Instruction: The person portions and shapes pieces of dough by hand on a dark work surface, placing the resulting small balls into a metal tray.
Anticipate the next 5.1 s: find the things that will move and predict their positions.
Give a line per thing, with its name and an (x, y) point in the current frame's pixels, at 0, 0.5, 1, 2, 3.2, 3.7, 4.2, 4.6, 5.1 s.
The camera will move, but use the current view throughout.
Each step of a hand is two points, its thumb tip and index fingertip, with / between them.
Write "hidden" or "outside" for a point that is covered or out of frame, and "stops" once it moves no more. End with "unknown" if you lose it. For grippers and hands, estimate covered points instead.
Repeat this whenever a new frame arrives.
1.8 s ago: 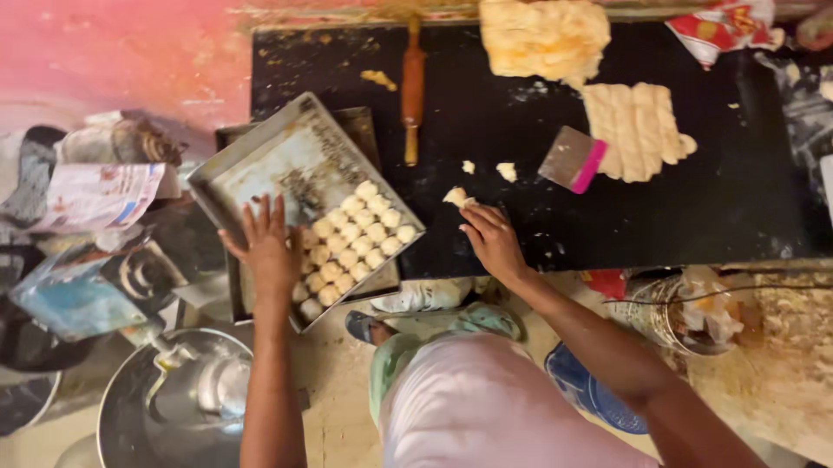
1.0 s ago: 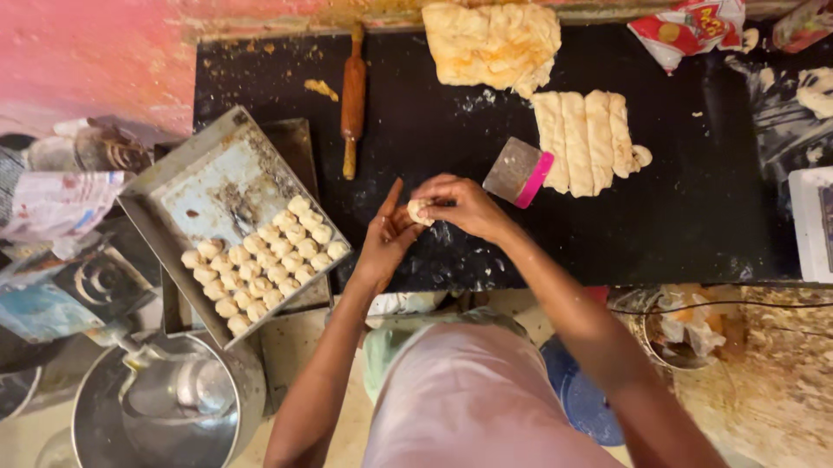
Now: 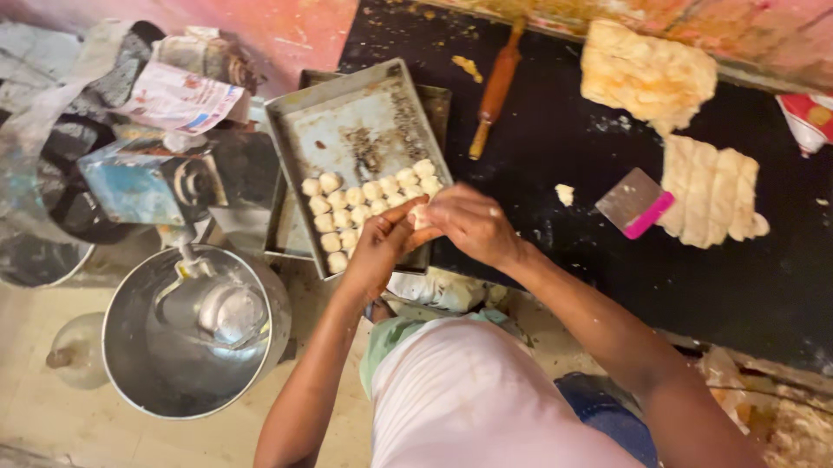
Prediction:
dough scraper with pink handle: (634, 203) (634, 203) (634, 203) (634, 203) hidden (661, 182) (621, 213) (630, 222) (699, 232)
long dough strip: (674, 185) (674, 185) (674, 185) hidden (636, 259) (618, 254) (635, 257) (644, 263) (638, 253)
small dough piece: (419, 216) hidden hidden (386, 192) stops
left hand: (411, 221)/(423, 195) (287, 190)/(265, 167) (460, 177)/(441, 135) (719, 215)/(706, 213) (579, 244)/(585, 237) (565, 252)/(567, 235) (561, 253)/(558, 244) stops
right hand: (425, 216)/(427, 205) (340, 186)/(327, 167) (639, 254)/(647, 226) unknown

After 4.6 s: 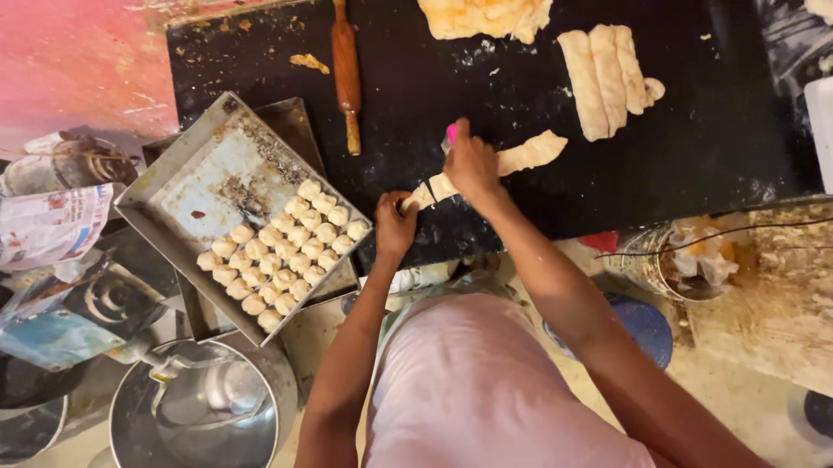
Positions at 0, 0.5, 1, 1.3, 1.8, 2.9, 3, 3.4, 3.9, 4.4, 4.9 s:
dough scraper with pink handle: (450, 140) (503, 119) (543, 134) (564, 134) (400, 150) (522, 111) stops
small dough piece: hidden (423, 189) (418, 196) (420, 191) (407, 200) (400, 178) (401, 179) (403, 173) (394, 171) (419, 177) (394, 177)
tiny dough scrap: (453, 139) (453, 139) (453, 139) (453, 139) (453, 139) (436, 152) (438, 151) (446, 149) (455, 146) stops
left hand: (414, 200)/(407, 193) (414, 202)/(408, 194) (415, 201)/(409, 194) (411, 198)/(405, 193) (398, 227)/(373, 199) (407, 177)/(405, 170) (405, 177)/(404, 169) (406, 182)/(412, 164) (399, 177)/(394, 164) (414, 181)/(405, 158) (394, 175)/(386, 156)
right hand: (454, 139)/(464, 104) (501, 123)/(513, 105) (554, 105)/(569, 87) (581, 106)/(595, 92) (412, 157)/(423, 136) (440, 162)/(428, 156) (425, 167)/(418, 155) (426, 193)/(412, 174) (435, 196)/(432, 186) (433, 181)/(417, 167) (436, 191)/(432, 176)

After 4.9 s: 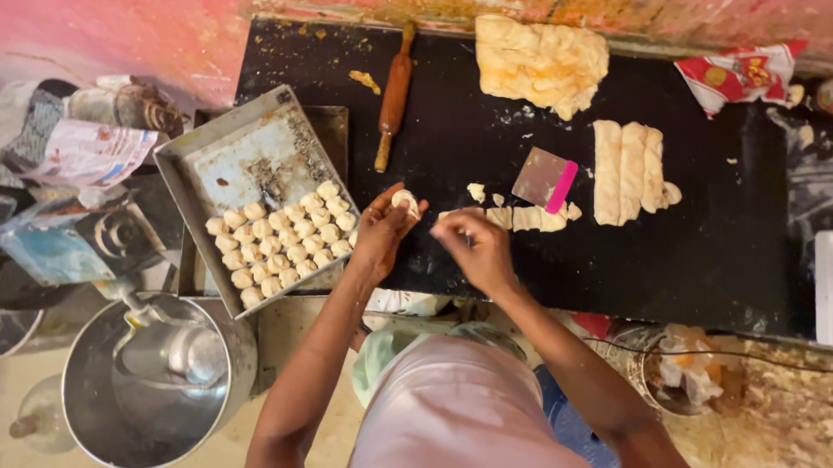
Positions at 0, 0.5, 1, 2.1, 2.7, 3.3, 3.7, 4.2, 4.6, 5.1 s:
small dough piece: (405, 203) (369, 243) hidden (258, 211) stops
small dough piece: (444, 224) (444, 224) (444, 224) (404, 222) (434, 228) (404, 200) (392, 216) (238, 225) (258, 220) (280, 214)
left hand: (406, 201)/(404, 182) (353, 259)/(361, 227) (153, 256)/(120, 233) (414, 238)/(411, 216) (422, 232)/(438, 220) (407, 221)/(409, 204) (386, 225)/(387, 202) (236, 242)/(258, 220) (240, 212)/(233, 200) (395, 224)/(397, 210)
right hand: (439, 227)/(440, 212) (357, 240)/(347, 216) (213, 224)/(203, 219) (483, 211)/(481, 201) (435, 253)/(432, 233) (446, 244)/(452, 219) (409, 246)/(399, 229) (264, 259)/(252, 245) (276, 214)/(264, 202) (455, 236)/(451, 223)

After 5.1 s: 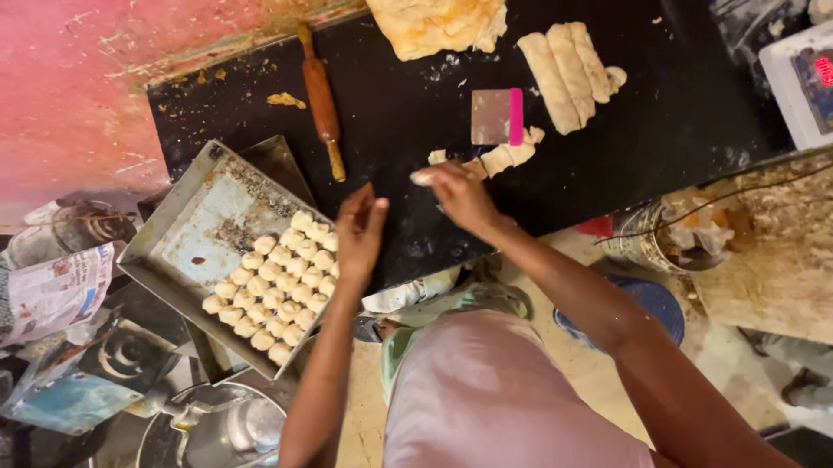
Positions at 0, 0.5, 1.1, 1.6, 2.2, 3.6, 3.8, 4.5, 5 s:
small dough piece: (423, 177) (382, 203) (398, 216) (364, 207) (392, 203) (416, 197) (400, 204) (331, 233) (295, 229)
tiny dough scrap: (437, 156) (388, 188) hidden hidden hidden hidden hidden hidden hidden
left hand: (373, 206)/(368, 193) (373, 196)/(376, 187) (403, 206)/(408, 192) (401, 213)/(385, 179) (408, 203)/(414, 185) (444, 194)/(455, 182) (451, 202)/(462, 183) (313, 237)/(330, 215) (259, 219)/(247, 204)
right hand: (432, 190)/(422, 179) (404, 180)/(397, 176) (428, 205)/(421, 200) (406, 214)/(394, 191) (419, 195)/(411, 180) (463, 201)/(463, 178) (449, 200)/(452, 177) (332, 238)/(314, 212) (331, 198)/(323, 192)

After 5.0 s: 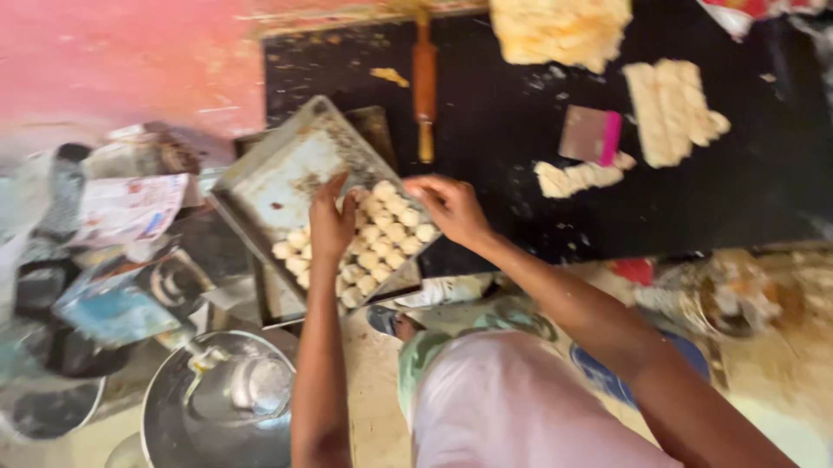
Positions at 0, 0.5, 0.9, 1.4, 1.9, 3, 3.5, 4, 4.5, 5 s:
small dough piece: (370, 212) (342, 196) stops
small dough piece: (553, 183) (537, 183) (453, 201) (472, 221) (474, 214) (431, 195) (404, 189) (381, 185) (361, 181) (361, 181)
small dough piece: (581, 177) (581, 177) (581, 177) (581, 177) (581, 177) (581, 177) (581, 177) (581, 177) (558, 172) (465, 208)
left hand: (344, 197)/(338, 180) (461, 208)/(448, 186) (464, 206)/(458, 190) (473, 219)/(470, 200) (475, 209)/(484, 200) (429, 205)/(421, 181) (368, 235)/(375, 206) (321, 207)/(303, 182) (504, 200)/(500, 177) (459, 210)/(459, 200)
right hand: (420, 196)/(414, 189) (540, 184)/(534, 176) (489, 199)/(486, 180) (471, 222)/(472, 208) (476, 227)/(470, 219) (445, 232)/(436, 212) (376, 235)/(361, 218) (362, 203)/(350, 192) (564, 172)/(557, 165) (499, 194)/(484, 192)

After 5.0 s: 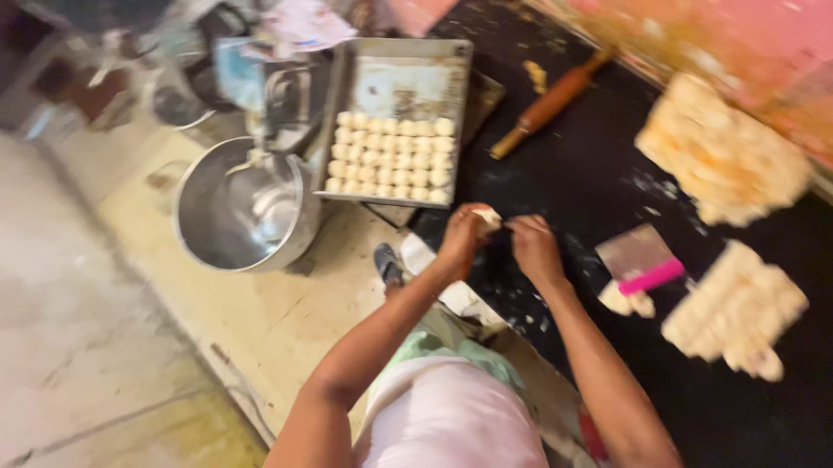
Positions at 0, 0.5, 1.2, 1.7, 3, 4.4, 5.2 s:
small dough piece: (485, 220) (497, 223) (514, 228) (504, 233) (491, 232) hidden (338, 110)
small dough piece: (617, 299) (617, 299) (617, 299) (617, 299) (617, 299) (617, 299) (522, 280)
left hand: (478, 215)/(486, 208) (536, 223)/(526, 201) (518, 231)/(527, 216) (491, 238)/(511, 214) (487, 233)/(488, 231) (303, 126)/(312, 103) (518, 275)/(532, 257)
right hand: (516, 228)/(507, 217) (530, 251)/(533, 230) (595, 304)/(621, 293) (506, 243)/(523, 228) (495, 240)/(497, 225) (386, 122)/(379, 121) (527, 292)/(546, 260)

